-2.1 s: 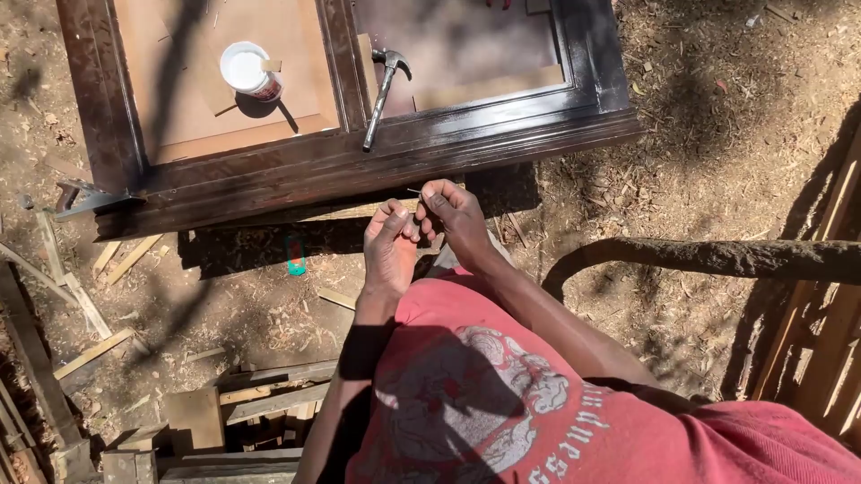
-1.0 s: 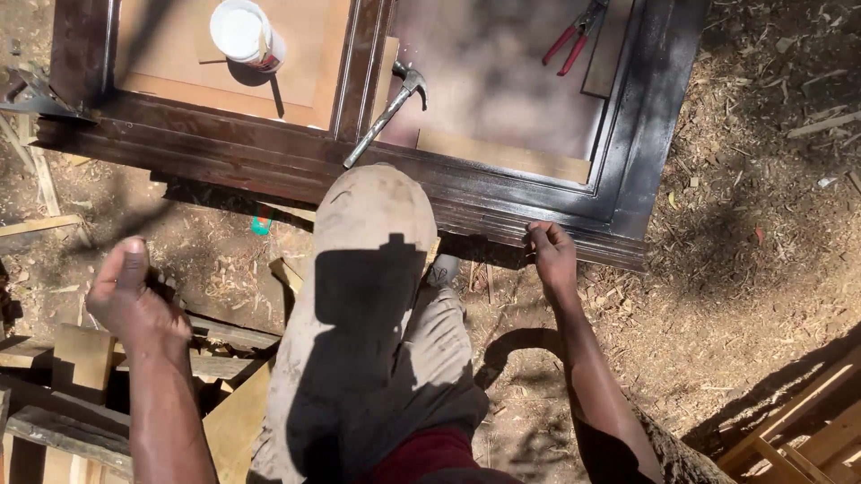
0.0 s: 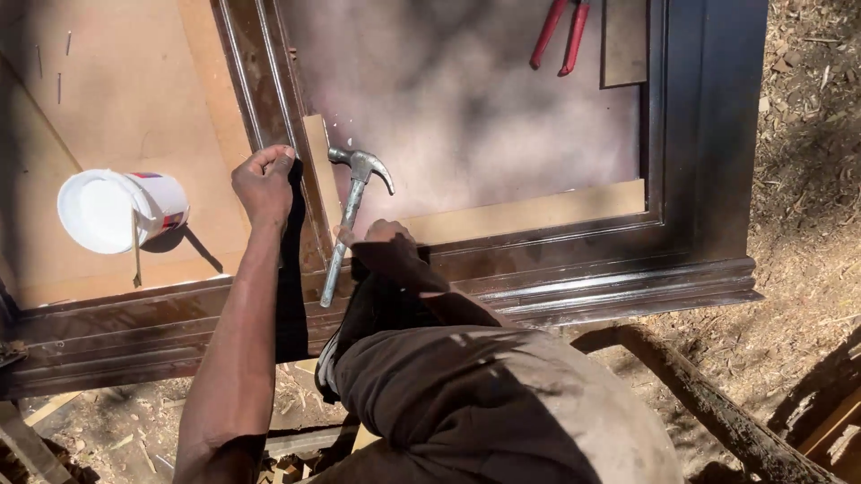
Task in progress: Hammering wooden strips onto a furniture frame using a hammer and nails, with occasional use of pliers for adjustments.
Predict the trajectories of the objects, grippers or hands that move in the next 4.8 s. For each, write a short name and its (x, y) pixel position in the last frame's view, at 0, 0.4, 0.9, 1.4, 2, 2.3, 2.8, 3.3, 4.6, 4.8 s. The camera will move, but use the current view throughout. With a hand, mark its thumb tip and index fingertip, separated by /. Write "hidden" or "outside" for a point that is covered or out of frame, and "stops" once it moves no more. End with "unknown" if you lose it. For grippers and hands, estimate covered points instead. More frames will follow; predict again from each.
metal claw hammer: (352, 208) (394, 176) (500, 185) (499, 174) (566, 189) (621, 159) (626, 112) (616, 103) (546, 219) (543, 219)
bunch of small nails: hidden (287, 128) (385, 138) (457, 85) (446, 80) stops
small nail: hidden hidden hidden hidden hidden hidden hidden hidden (472, 48) (498, 41)
left hand: (290, 150)/(291, 148) (325, 117)/(325, 115) (413, 125)/(412, 123) (459, 127)/(463, 128) (628, 58)/(626, 57) (623, 61)/(621, 62) (621, 59)/(625, 58) (637, 52)/(628, 12) (464, 55)/(463, 38) (479, 53)/(468, 56)
right hand: (338, 233)/(369, 255) (377, 187)/(373, 204) (493, 203)/(485, 211) (488, 192)/(482, 201) (565, 205)/(557, 193) (598, 170)/(644, 156) (604, 129)/(635, 112) (589, 131)/(625, 113) (526, 230)/(551, 222) (526, 232)/(550, 221)

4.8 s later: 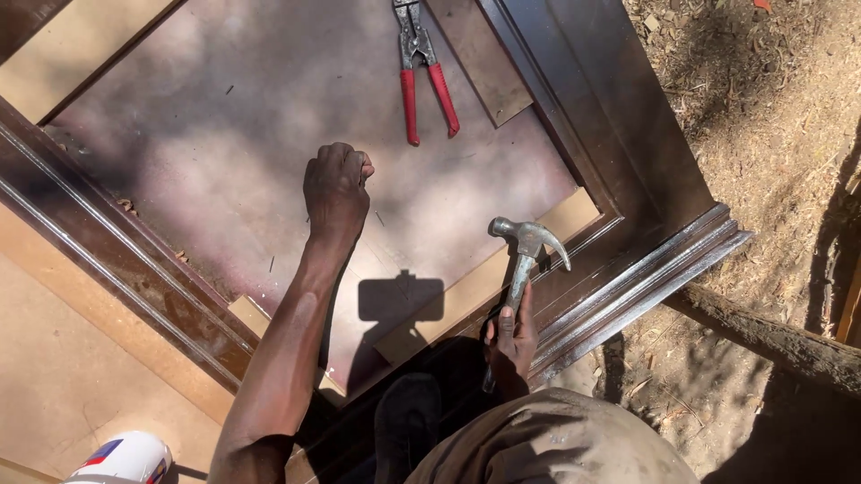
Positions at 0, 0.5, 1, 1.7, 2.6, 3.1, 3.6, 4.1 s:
metal claw hammer: (519, 278) (521, 275) (520, 279) (598, 143) (546, 115) (503, 272) (498, 271) (504, 265)
small nail: (383, 154) (449, 112) (490, 43) (500, 54) (498, 61) stops
small nail: hidden hidden hidden hidden hidden hidden (395, 192) outside
left hand: (373, 164)/(363, 171) (456, 129)/(463, 100) (492, 46)/(490, 46) (497, 56)/(499, 60) (473, 59)/(499, 31) (357, 236)/(350, 224) (362, 198)/(381, 200) outside
right hand: (510, 310)/(528, 282) (506, 305)/(534, 281) (511, 308)/(535, 282) (560, 202)/(612, 165) (528, 157)/(562, 125) (486, 308)/(509, 278) (482, 304)/(509, 272) (488, 303)/(514, 277)

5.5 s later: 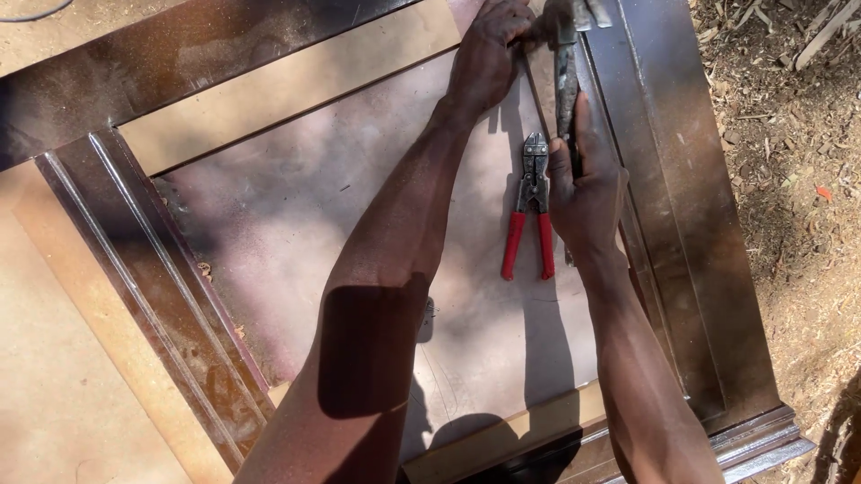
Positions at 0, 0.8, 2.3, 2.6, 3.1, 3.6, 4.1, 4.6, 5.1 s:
metal claw hammer: (566, 74) (630, 69) (487, 365) (503, 323) (478, 319) (606, 125) outside outside (470, 337)
small nail: hidden hidden hidden (445, 212) outside outside outside hidden hidden
left hand: (516, 50)/(528, 50) (491, 48)/outside unknown
right hand: (559, 143)/(585, 97) (608, 135)/(650, 92) (481, 366)/(479, 358) (482, 365)/(482, 343) (466, 356)/(471, 332) (590, 185)/(620, 139) (587, 36)/outside (593, 33)/outside (457, 359)/(457, 353)

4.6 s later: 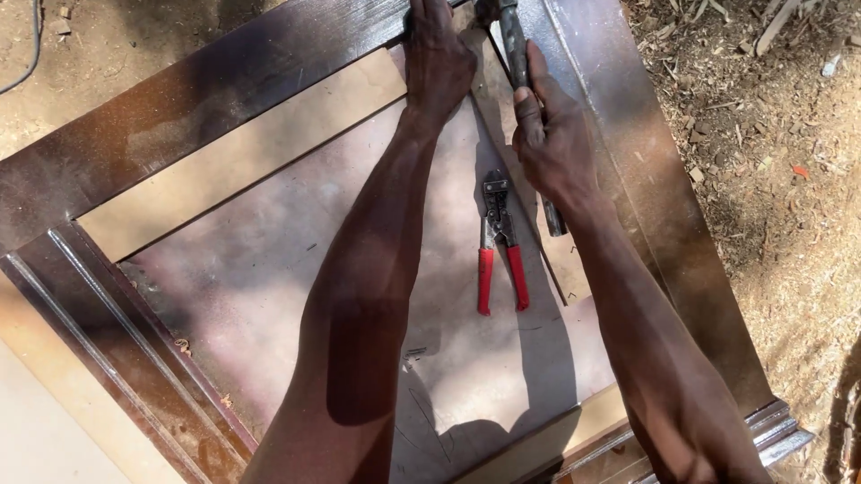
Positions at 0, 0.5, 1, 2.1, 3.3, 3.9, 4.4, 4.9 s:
metal claw hammer: (517, 60) (457, 386) (480, 385) (467, 380) (441, 151) (419, 150) (419, 157) (484, 402)
small nail: hidden hidden (381, 398) (375, 86) (396, 101) hidden hidden hidden
left hand: (456, 44)/outside (473, 80)/(463, 38) (383, 376)/(379, 368) (374, 90)/(379, 77) (385, 107)/(391, 103) (361, 124)/(368, 90) (353, 113)/(362, 92) (358, 130)/(357, 129)
right hand: (525, 100)/(537, 53) (446, 411)/(446, 404) (454, 421)/(455, 412) (453, 411)/(450, 399) (447, 197)/(465, 136) (438, 177)/(457, 127) (440, 182)/(452, 135) (462, 424)/(463, 420)

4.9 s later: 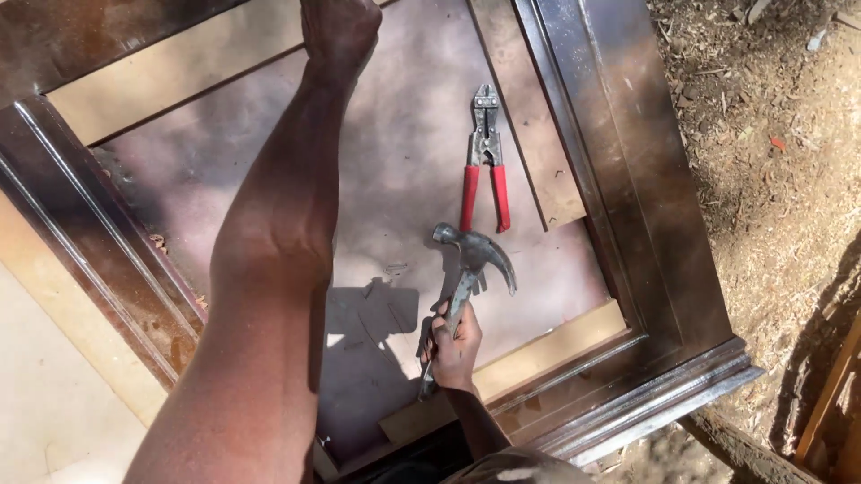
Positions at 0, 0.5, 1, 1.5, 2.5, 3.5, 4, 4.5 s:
metal claw hammer: (460, 296) (473, 289) (458, 293) (461, 290) (346, 163) (261, 45) (269, 38) (444, 284)
small nail: hidden hidden (387, 270) (284, 229) (188, 25) hidden hidden hidden
left hand: (348, 10)/(347, 5) (396, 252)/(385, 242) (389, 259)/(377, 258) (293, 213)/(294, 205) (238, 14)/(220, 23) (202, 30)/outside (216, 38)/outside (234, 74)/(234, 73)
right hand: (438, 314)/(439, 315) (441, 311)/(445, 305) (433, 313)/(436, 305) (431, 312)/(434, 303) (351, 200)/(357, 184) (275, 73)/(268, 22) (297, 84)/(289, 32) (435, 312)/(436, 296)

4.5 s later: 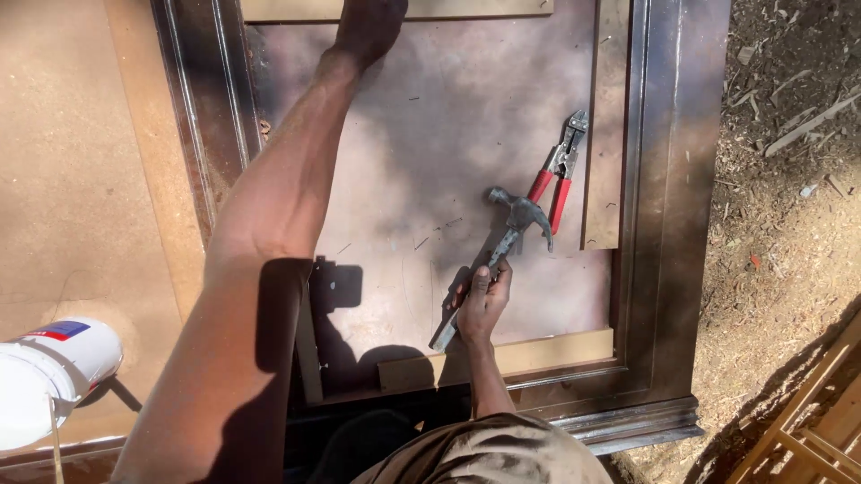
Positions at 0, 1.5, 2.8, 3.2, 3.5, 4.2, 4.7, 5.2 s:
metal claw hammer: (499, 253) (484, 261) outside outside (339, 48) (460, 333) (468, 340) (469, 337)
small nail: (344, 247) (344, 247) (344, 247) (344, 247) (344, 247) (344, 247) (350, 249) (345, 97)
left hand: (395, 11)/(396, 10) outside (291, 25)/outside (302, 22)/(253, 4) (296, 29)/(247, 9) (302, 119)/(307, 114) (348, 249)/(346, 251) (359, 100)/(353, 87)
right hand: (486, 272)/(484, 263) (466, 271)/(467, 272) (282, 4)/outside (294, 23)/outside (341, 93)/(356, 46) (451, 370)/(474, 335) (457, 371)/(479, 333) (464, 364)/(483, 333)

